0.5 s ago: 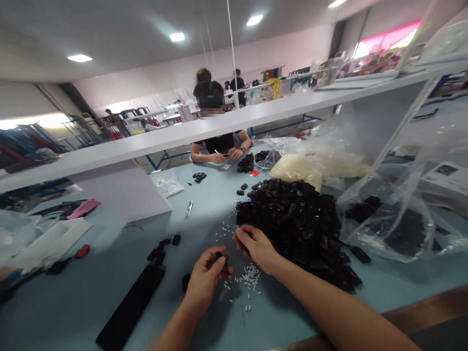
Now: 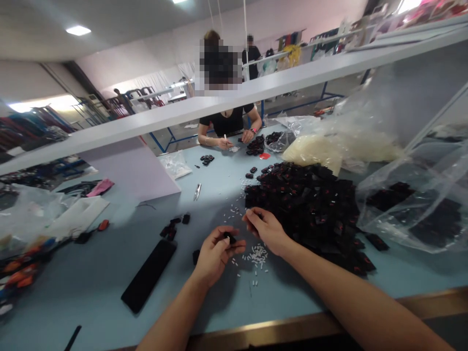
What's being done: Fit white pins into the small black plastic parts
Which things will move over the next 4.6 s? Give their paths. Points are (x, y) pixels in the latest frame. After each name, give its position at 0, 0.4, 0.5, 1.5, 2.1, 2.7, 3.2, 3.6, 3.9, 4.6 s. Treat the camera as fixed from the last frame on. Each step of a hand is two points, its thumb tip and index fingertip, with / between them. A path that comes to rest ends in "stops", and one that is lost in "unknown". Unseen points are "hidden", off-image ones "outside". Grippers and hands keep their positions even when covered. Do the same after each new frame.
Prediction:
right hand: (246, 210)/(245, 219) (246, 210)/(246, 220) (246, 210)/(246, 220) (253, 206)/(246, 221) (240, 226)/(242, 228) (241, 228)/(242, 229) (241, 226)/(244, 228) (240, 228)/(242, 230) (240, 231)/(241, 233) (233, 241)/(235, 243)

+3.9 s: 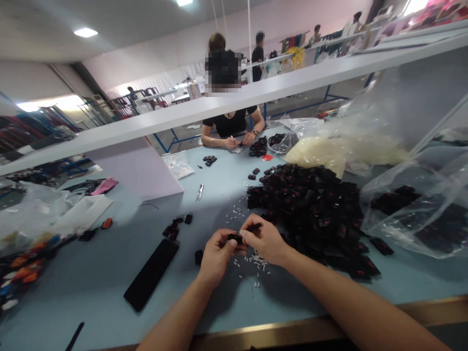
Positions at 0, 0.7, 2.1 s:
left hand: (236, 240)/(235, 235) (230, 234)/(230, 233) (215, 245)/(208, 236)
right hand: (242, 232)/(243, 233) (235, 241)/(237, 244) (258, 203)/(257, 201)

